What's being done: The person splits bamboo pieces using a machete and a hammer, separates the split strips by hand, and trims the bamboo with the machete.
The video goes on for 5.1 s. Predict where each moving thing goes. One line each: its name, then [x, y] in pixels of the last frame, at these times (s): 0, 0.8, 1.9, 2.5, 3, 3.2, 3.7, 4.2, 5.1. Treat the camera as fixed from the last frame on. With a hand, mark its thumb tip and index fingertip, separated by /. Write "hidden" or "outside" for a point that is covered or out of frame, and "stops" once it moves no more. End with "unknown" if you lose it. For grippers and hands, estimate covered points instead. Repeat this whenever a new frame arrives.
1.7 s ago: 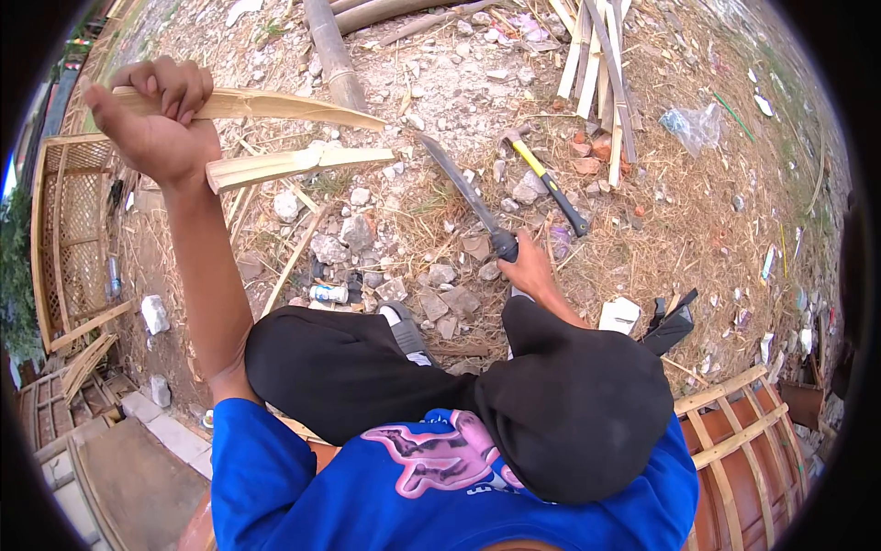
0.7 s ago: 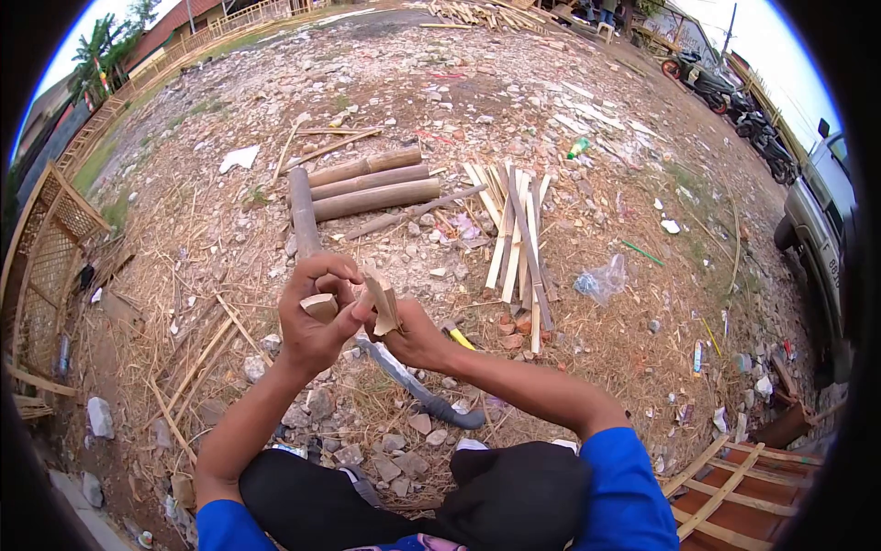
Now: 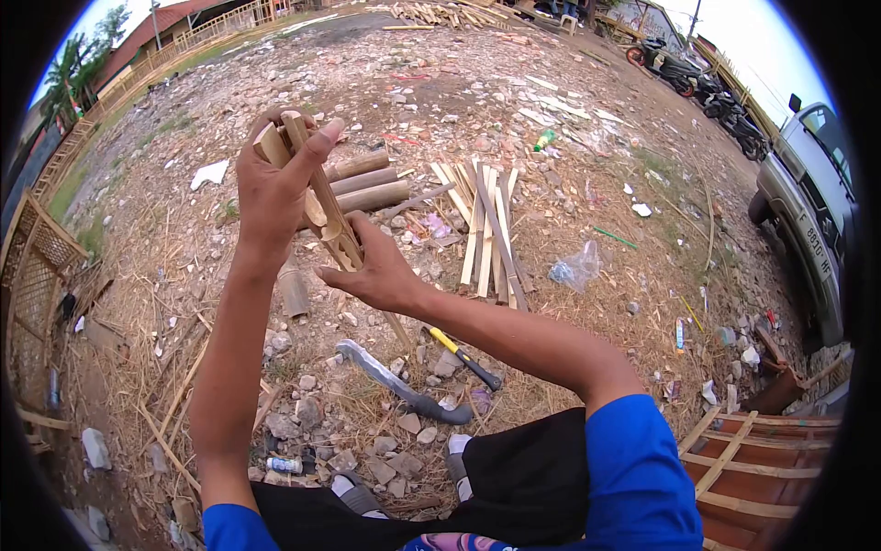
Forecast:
split bamboo strip: [314, 214] [300, 286] [292, 301] [291, 297] [312, 307] [320, 314] [335, 310] [400, 239] [494, 250]
split bamboo strip: [335, 214] [302, 278] [298, 272] [303, 296] [318, 291] [334, 300] [339, 300] [406, 238] [512, 246]
wide half-round bamboo piece: [293, 287] [293, 287] [293, 287] [293, 287] [293, 287] [293, 287] [293, 287] [293, 287] [265, 205]
left hand: [329, 127]/[315, 127] [195, 175]/[205, 174] [183, 188]/[197, 179] [184, 189]/[202, 187] [211, 203]/[226, 211] [226, 201]/[240, 211] [236, 219]/[254, 220] [292, 300]/[275, 283] [314, 311]/[276, 293]
right hand: [321, 274]/[336, 226] [389, 372]/[387, 334] [383, 346]/[400, 348] [363, 373]/[363, 380] [385, 360]/[385, 346] [383, 370]/[379, 358] [378, 369]/[387, 366] [436, 295]/[439, 291] [490, 273]/[501, 246]

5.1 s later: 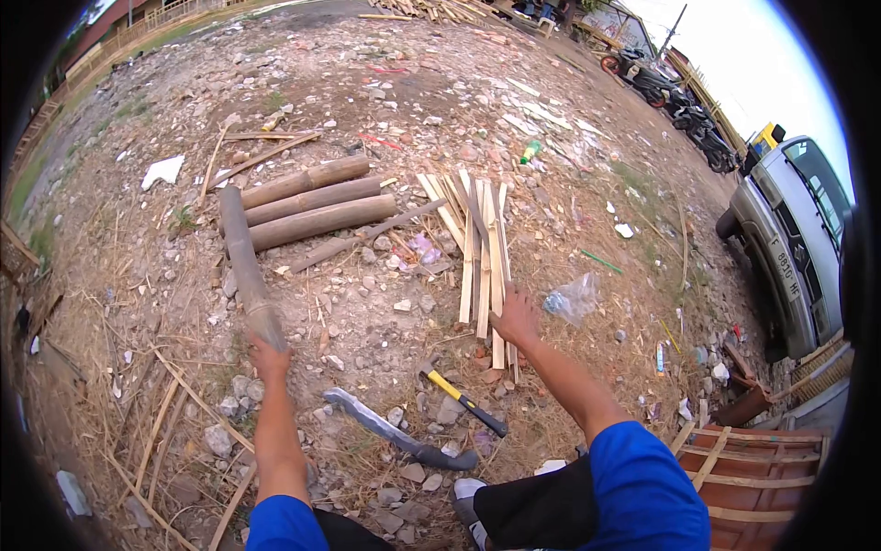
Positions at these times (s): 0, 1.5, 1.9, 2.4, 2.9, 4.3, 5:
wide half-round bamboo piece: [246, 269] [232, 332] [238, 337] [353, 290] [506, 295] [505, 242] [291, 310]
left hand: [293, 353]/[245, 332] [270, 366]/[255, 374] [266, 363]/[252, 367] [308, 391]/[313, 352] [392, 447]/[418, 381] [202, 346]/[185, 332] [294, 337]/[263, 275]
right hand: [498, 316]/[510, 287] [429, 435]/[420, 420] [438, 438]/[429, 420] [419, 313]/[408, 312] [500, 223]/[480, 213] [533, 222]/[529, 229] [322, 343]/[316, 317]

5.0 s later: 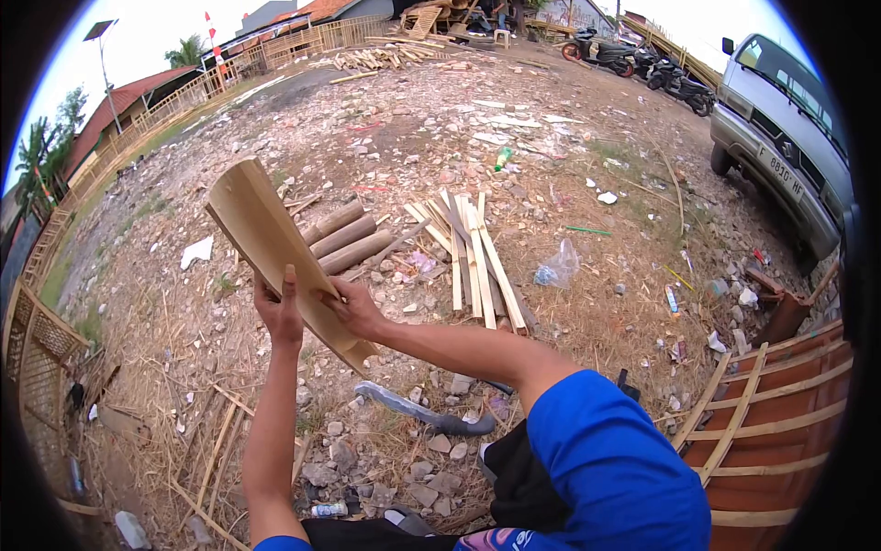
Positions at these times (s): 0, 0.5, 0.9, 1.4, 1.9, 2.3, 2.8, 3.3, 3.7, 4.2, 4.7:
machete with black handle: [421, 412] [421, 412] [421, 412] [421, 412] [421, 412] [421, 412] [408, 407] [476, 412] [404, 257] [335, 261] [335, 259]
wide half-round bamboo piece: [289, 262] [312, 290] [329, 298] [331, 302] [336, 321] [332, 314] [323, 314] [313, 295] [324, 297] [329, 292] [333, 292]
left hand: [292, 275]/[277, 257] [313, 295]/[310, 289] [326, 300]/[321, 295] [332, 303]/[315, 285] [315, 303]/[324, 261] [307, 288]/[316, 257] [307, 277]/[297, 257] [296, 270]/[287, 268] [305, 277]/[292, 268] [316, 282]/[301, 273] [320, 282]/[303, 273]
right hand: [317, 297]/[313, 284] [332, 315]/[325, 294] [343, 322]/[332, 303] [338, 317]/[336, 305] [346, 340]/[337, 328] [350, 339]/[345, 316] [453, 436]/[447, 412] [474, 431]/[471, 408] [412, 361]/[414, 326] [360, 342]/[358, 319] [358, 339]/[358, 316]

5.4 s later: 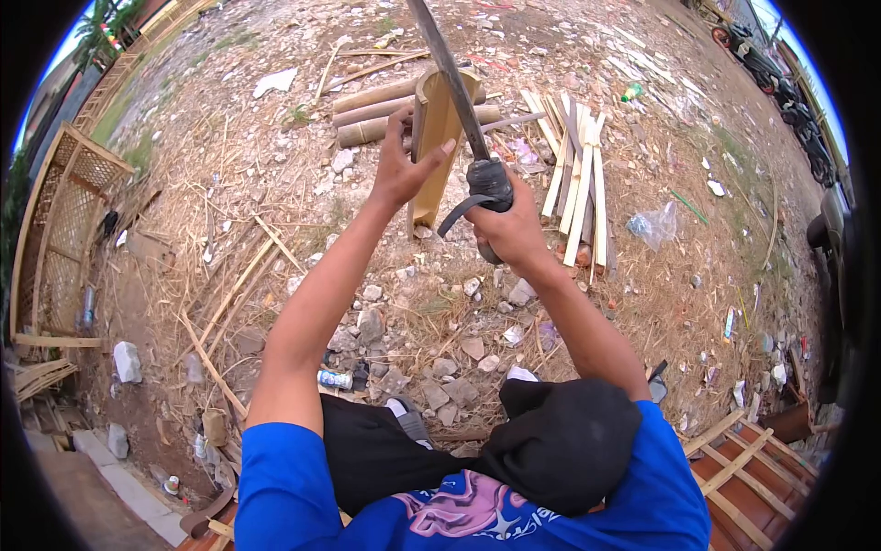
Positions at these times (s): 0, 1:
left hand: [452, 148]/[419, 108] [435, 163]/[461, 122]
right hand: [460, 207]/[470, 185] [509, 224]/[494, 203]

